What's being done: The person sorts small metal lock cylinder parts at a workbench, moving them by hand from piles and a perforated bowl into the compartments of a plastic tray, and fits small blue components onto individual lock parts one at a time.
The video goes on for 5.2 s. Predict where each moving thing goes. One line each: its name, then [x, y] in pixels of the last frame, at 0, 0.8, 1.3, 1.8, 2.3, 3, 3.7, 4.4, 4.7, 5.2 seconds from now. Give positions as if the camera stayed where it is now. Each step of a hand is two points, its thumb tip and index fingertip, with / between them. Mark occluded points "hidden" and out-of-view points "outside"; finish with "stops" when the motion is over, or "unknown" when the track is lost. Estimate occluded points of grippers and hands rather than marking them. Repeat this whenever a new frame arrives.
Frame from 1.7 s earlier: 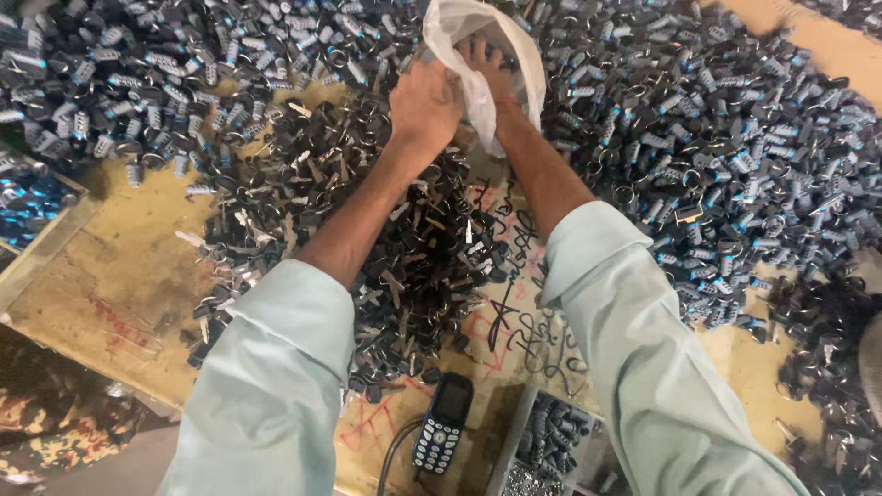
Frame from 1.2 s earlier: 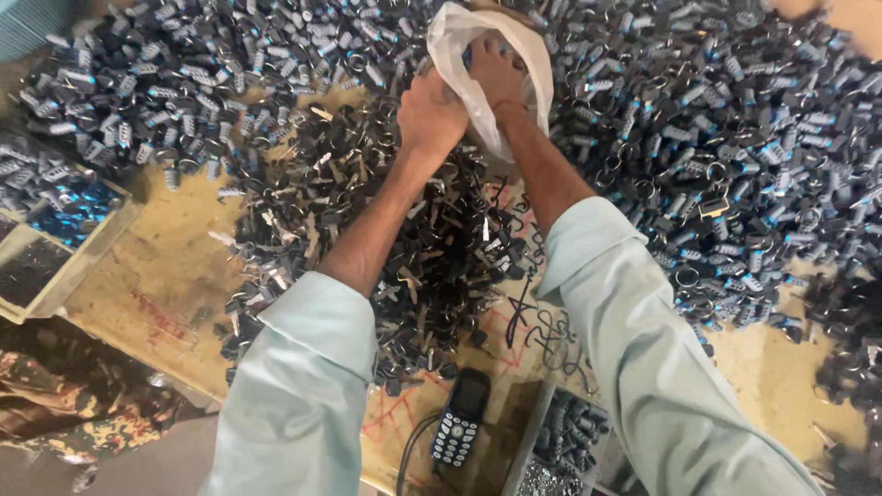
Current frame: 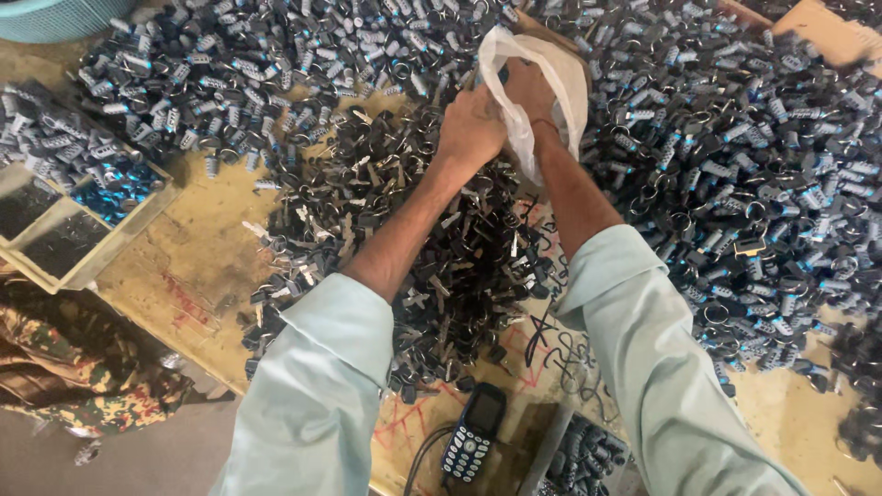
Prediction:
translucent white plastic bag: [535, 96] [592, 133] [690, 93] [814, 61] [880, 108] hidden hidden hidden hidden hidden
handful of blue metal caps: hidden [577, 120] [682, 82] [833, 61] outside outside outside outside outside outside
left hand: [509, 100]/[505, 81] [528, 138]/[527, 128] [635, 108]/[630, 107] [772, 80]/[762, 31] outside outside outside outside outside outside
right hand: [485, 60]/[499, 42] [591, 27]/[550, 35] [704, 3]/[663, 14] outside outside outside outside outside outside outside

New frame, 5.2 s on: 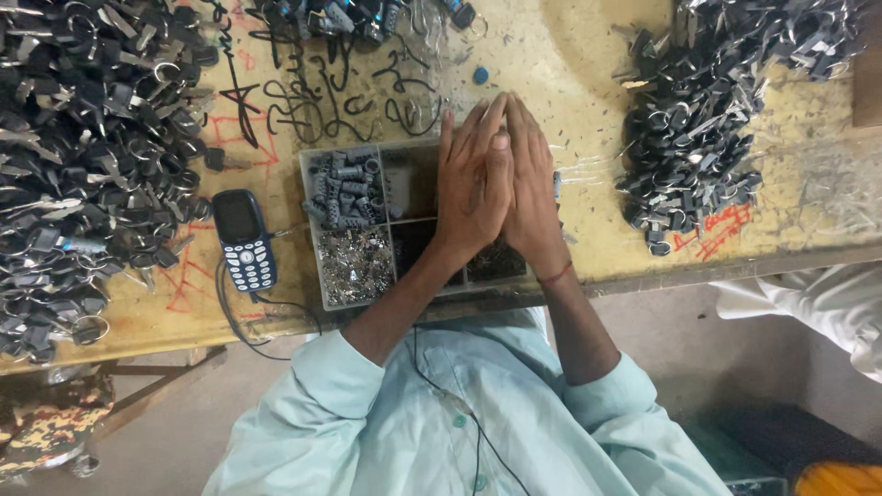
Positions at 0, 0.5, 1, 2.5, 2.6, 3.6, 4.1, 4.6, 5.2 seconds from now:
handful of blue metal caps: [516, 157] [507, 162] [498, 166] [484, 166] stops
single blue cap: hidden hidden hidden hidden hidden hidden [525, 176] [525, 176] [523, 156]
left hand: [502, 146]/[504, 104] [507, 150]/[493, 98] [474, 122]/[483, 72] [439, 115]/[458, 66] [437, 118]/[453, 66] [416, 114]/[424, 59] [399, 109]/[404, 48] [400, 142]/[405, 82] [325, 214]/[320, 145]
right hand: [498, 160]/[511, 105] [503, 154]/[507, 102] [534, 131]/[504, 87] [496, 130]/[494, 88] [474, 134]/[475, 87] [534, 123]/[516, 55] [474, 68]/[480, 57] [541, 137]/[521, 122] [534, 167]/[538, 155]

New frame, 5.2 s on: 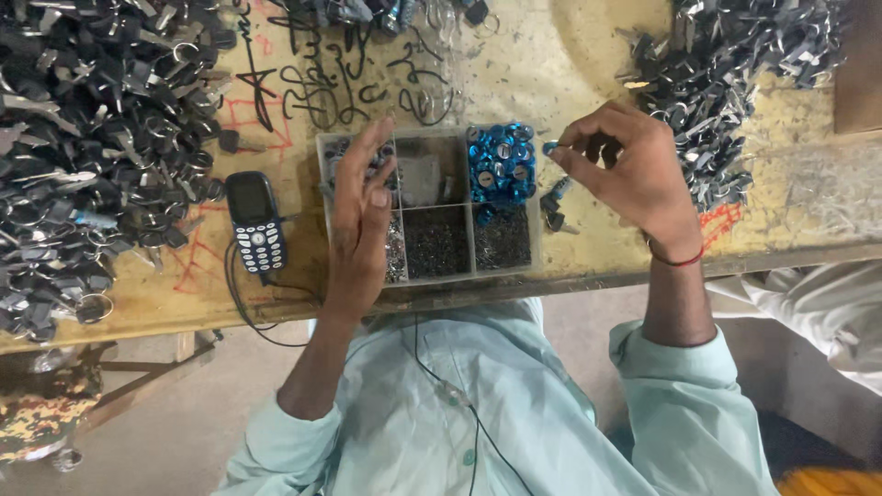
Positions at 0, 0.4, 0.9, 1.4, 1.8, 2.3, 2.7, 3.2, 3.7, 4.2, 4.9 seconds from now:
handful of blue metal caps: hidden hidden hidden hidden hidden hidden outside outside outside outside [529, 111]
left hand: [379, 190]/[370, 127] outside outside outside outside outside outside outside outside [322, 90]/[330, 48] [493, 75]/[527, 56]
right hand: [561, 158]/[565, 147] [420, 29]/[414, 15] unknown

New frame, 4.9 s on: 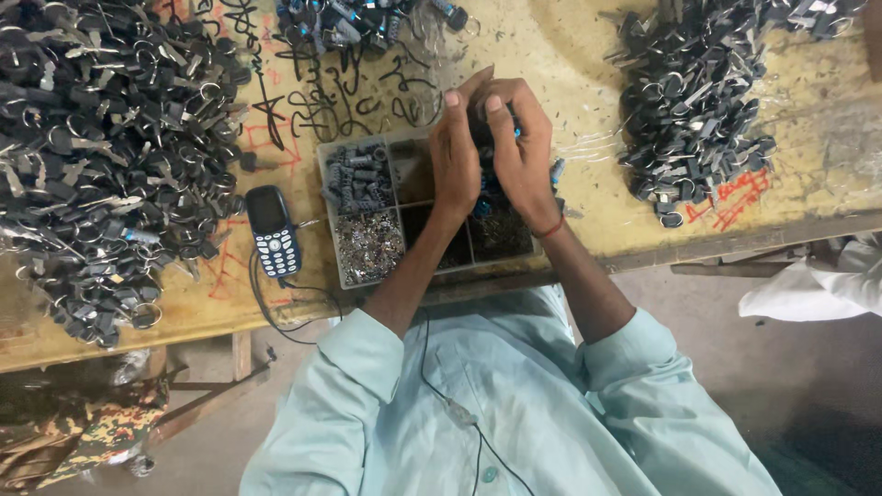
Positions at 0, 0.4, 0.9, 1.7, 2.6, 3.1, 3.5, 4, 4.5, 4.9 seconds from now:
handful of blue metal caps: [489, 127] [498, 133] [498, 145] [502, 148] [494, 142] [490, 139] [488, 138] [486, 137] [478, 142] [478, 142]
left hand: [451, 100]/[487, 78] [452, 94]/[497, 86] [452, 89]/[501, 94] [465, 91]/[500, 111] [454, 88]/[492, 103] [460, 95]/[491, 96] [485, 112]/[491, 92] [455, 104]/[481, 72] [404, 93]/[448, 57] [388, 95]/[420, 49]
right hand: [496, 103]/[487, 108] [483, 125]/[479, 116] [542, 116]/[525, 122] [543, 165]/[541, 149] [534, 172]/[537, 153] [510, 105]/[503, 64] [492, 125]/[501, 78] [510, 112]/[496, 76] [572, 83]/[520, 66] [479, 62]/[468, 58]

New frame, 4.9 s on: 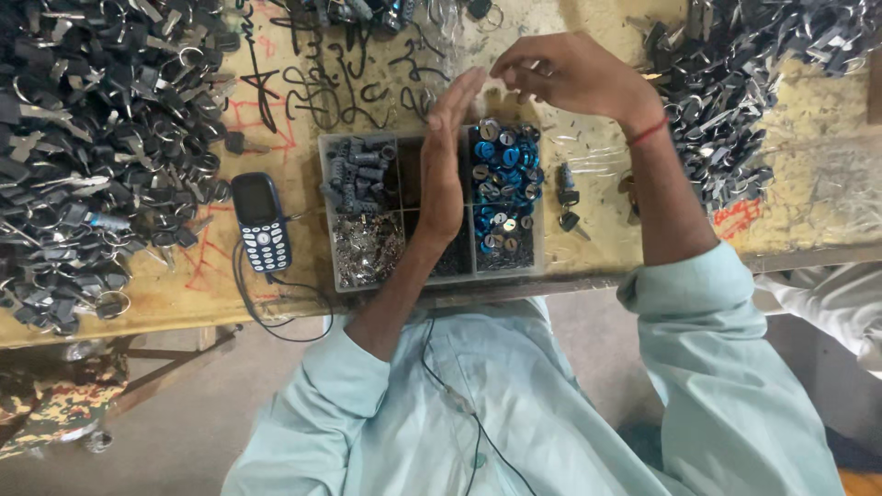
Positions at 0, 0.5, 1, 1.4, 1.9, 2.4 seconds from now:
left hand: [431, 121]/[464, 67] [454, 159]/[446, 149] [489, 177]/[475, 158] [450, 173]/[449, 164] [459, 176]/[448, 173] [412, 190]/[412, 175]
right hand: [517, 80]/[504, 72] [527, 90]/[513, 75] [638, 124]/[623, 103] [680, 170]/[662, 172] [650, 193]/[636, 187] [700, 184]/[681, 187]

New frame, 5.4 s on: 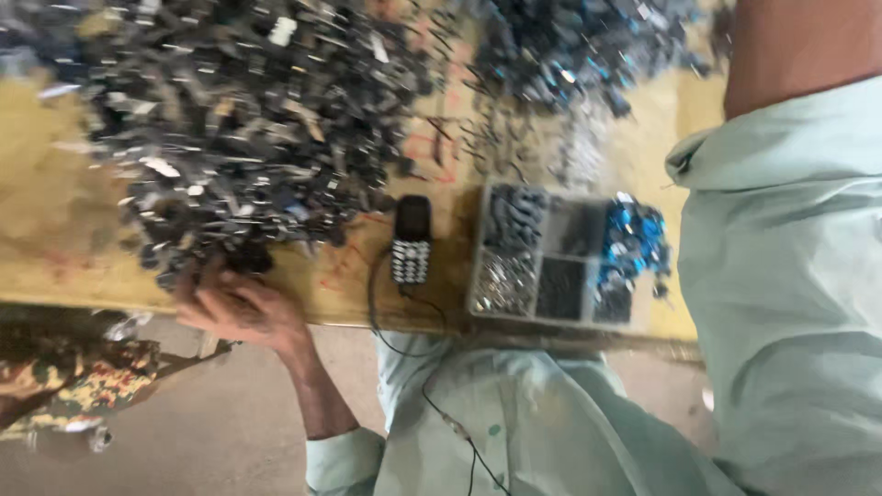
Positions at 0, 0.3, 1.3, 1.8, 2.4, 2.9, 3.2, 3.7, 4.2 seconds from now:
handful of blue metal caps: hidden outside [675, 241] [671, 241] stops
single blue cap: hidden [693, 223] [693, 223] hidden hidden [675, 288] hidden hidden hidden
left hand: [224, 276]/[219, 257] [364, 285]/[370, 264] [647, 192]/[666, 175] [656, 195]/[670, 184] [635, 193]/[659, 172] [626, 204]/[647, 169] [633, 214]/[641, 176] [664, 272]/[647, 212] [608, 219]/[582, 174]

